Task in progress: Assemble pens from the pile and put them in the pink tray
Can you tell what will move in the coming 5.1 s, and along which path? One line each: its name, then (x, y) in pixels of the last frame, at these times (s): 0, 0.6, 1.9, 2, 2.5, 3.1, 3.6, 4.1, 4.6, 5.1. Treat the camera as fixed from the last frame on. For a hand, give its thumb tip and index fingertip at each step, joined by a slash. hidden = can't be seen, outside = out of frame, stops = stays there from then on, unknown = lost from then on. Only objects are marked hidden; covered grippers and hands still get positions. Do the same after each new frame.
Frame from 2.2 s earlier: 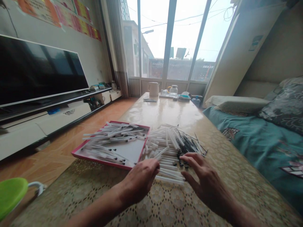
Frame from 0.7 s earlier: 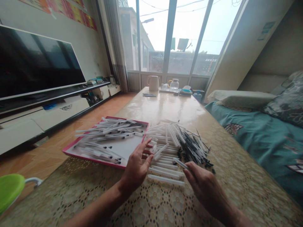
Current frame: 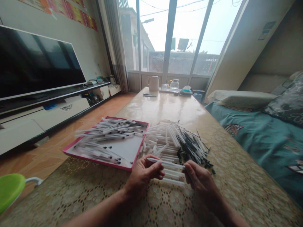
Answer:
white pen with black end: (166, 163) (165, 164) (164, 161) (164, 161) (164, 161) (165, 163) (163, 160) (160, 155) (158, 151) hidden
left hand: (163, 163)/(161, 163) (161, 161)/(158, 163) (161, 160)/(157, 161) (161, 159)/(157, 160) (161, 160)/(157, 160) (161, 160)/(158, 161) (160, 159)/(157, 160) (157, 157)/(153, 155) (162, 161)/(147, 140) (157, 158)/(159, 152)
right hand: (187, 166)/(188, 179) (183, 168)/(184, 177) (184, 166)/(181, 166) (184, 165)/(181, 166) (184, 165)/(182, 169) (185, 166)/(182, 171) (186, 164)/(183, 162) (214, 154)/(214, 155) (212, 152)/(209, 151) (187, 172)/(186, 169)

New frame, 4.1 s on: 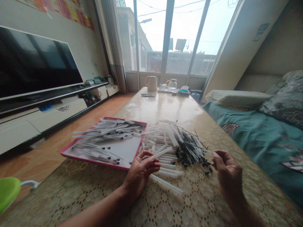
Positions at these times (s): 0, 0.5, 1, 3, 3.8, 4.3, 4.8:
white pen with black end: hidden hidden hidden hidden hidden (140, 136) (165, 175)
heap of capped white pens: (107, 137) (107, 137) (107, 137) (109, 146) (107, 146) stops
left hand: (156, 156)/(151, 155) (160, 160)/(146, 141) (156, 157)/(158, 151) (121, 142)/(124, 136) (127, 134)/(128, 131) (134, 140)/(136, 139) (164, 176)/(162, 174)
right hand: (211, 153)/(211, 154) (209, 150)/(206, 150) (185, 171)/(184, 168) (179, 165)/(179, 169) (180, 164)/(179, 169) (184, 163)/(181, 160) (173, 179)/(174, 184)

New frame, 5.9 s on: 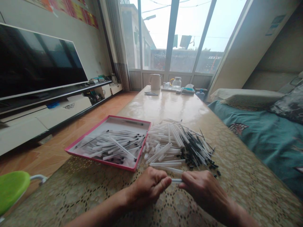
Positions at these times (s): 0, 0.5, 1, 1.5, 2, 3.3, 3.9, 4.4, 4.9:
white pen with black end: (175, 180) (193, 161) (177, 164) (169, 166) (168, 167) (168, 166) (168, 165) (168, 165) (167, 163)
left hand: (173, 180)/(160, 191) (162, 157)/(159, 175) (170, 168)/(167, 155) (166, 165)/(164, 164) (165, 163)/(163, 164) (165, 163)/(162, 164) (165, 163)/(162, 163) (165, 162)/(162, 163) (163, 161)/(160, 161)
right hand: (179, 184)/(185, 187) (195, 165)/(199, 171) (183, 171)/(183, 177) (190, 168)/(192, 182) (187, 170)/(187, 176) (188, 170)/(188, 180) (187, 170)/(185, 174) (187, 170)/(186, 175) (193, 162)/(193, 160)

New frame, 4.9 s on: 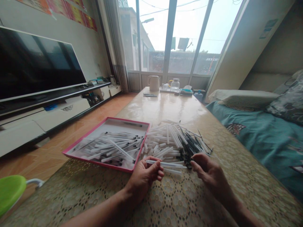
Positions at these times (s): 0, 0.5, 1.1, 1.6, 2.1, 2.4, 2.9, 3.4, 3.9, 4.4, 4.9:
white pen with black end: hidden hidden hidden hidden hidden (126, 149) (178, 178) (174, 180) (176, 186) (198, 166) (181, 165)
thin ink refill: hidden (183, 166) (199, 143) hidden hidden hidden hidden hidden hidden hidden hidden
left hand: (162, 162)/(159, 163) (161, 162)/(159, 161) (161, 161)/(151, 145) (158, 185)/(165, 185) (118, 145)/(121, 149) (120, 143)/(124, 145) (175, 181)/(177, 184) (169, 180)/(169, 179) (172, 183)/(165, 192) (163, 164)/(154, 182) (168, 165)/(163, 151)
right hand: (191, 162)/(191, 161) (187, 167)/(186, 170) (209, 149)/(208, 148) (204, 156)/(202, 155) (202, 158)/(199, 156) (198, 162)/(196, 160) (182, 185)/(181, 179) (182, 183)/(185, 189) (180, 190)/(186, 193) (194, 172)/(200, 178) (184, 170)/(185, 176)

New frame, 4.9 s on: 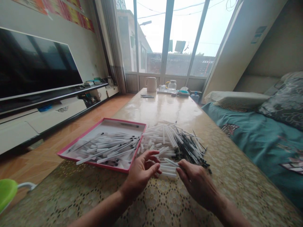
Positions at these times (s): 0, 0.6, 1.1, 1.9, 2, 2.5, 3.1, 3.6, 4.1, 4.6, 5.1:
white pen with black end: (176, 164) (166, 166) (164, 165) (164, 164) (163, 164) (163, 164) (164, 164) (163, 162) (159, 155) hidden hidden
thin ink refill: hidden hidden hidden hidden hidden hidden hidden hidden (204, 142) (194, 145) hidden
left hand: (163, 164)/(159, 151) (160, 164)/(159, 164) (159, 163)/(158, 163) (159, 162)/(158, 162) (158, 162)/(157, 162) (158, 162)/(157, 162) (158, 161)/(157, 161) (159, 161)/(157, 161) (155, 159)/(153, 153) (160, 166)/(161, 161) (117, 155)/(120, 155)
right hand: (178, 169)/(179, 174) (186, 166)/(190, 181) (182, 169)/(184, 178) (182, 169)/(181, 173) (182, 168)/(182, 175) (181, 169)/(180, 172) (183, 167)/(182, 172) (182, 167)/(181, 171) (215, 149)/(216, 150) (200, 154)/(199, 154) (172, 189)/(171, 188)

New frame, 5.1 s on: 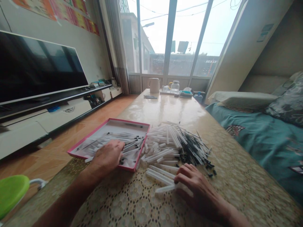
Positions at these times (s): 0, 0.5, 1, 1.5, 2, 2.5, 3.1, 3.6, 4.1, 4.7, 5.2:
white pen with black end: hidden (126, 146) (154, 159) (170, 179) (172, 187) (192, 163) (169, 175) (167, 168) stops
translucent pen barrel: (166, 189) (177, 148) (170, 136) hidden hidden hidden hidden hidden hidden hidden hidden
left hand: (123, 153)/(125, 154) (122, 148)/(123, 148) (146, 162)/(149, 162) (164, 182)/(162, 181) (170, 190)/(162, 190) (159, 155)/(159, 153) (168, 173)/(166, 172) (160, 166)/(159, 166) stops
right hand: (177, 189)/(175, 187) (182, 155)/(182, 161) (173, 138)/(170, 140) (177, 182)/(180, 189) (174, 191)/(182, 195) (193, 166)/(194, 173) (180, 181)/(178, 184) (188, 173)/(188, 183) (187, 172)/(186, 182) (186, 173)/(184, 176) (185, 173)/(183, 174)

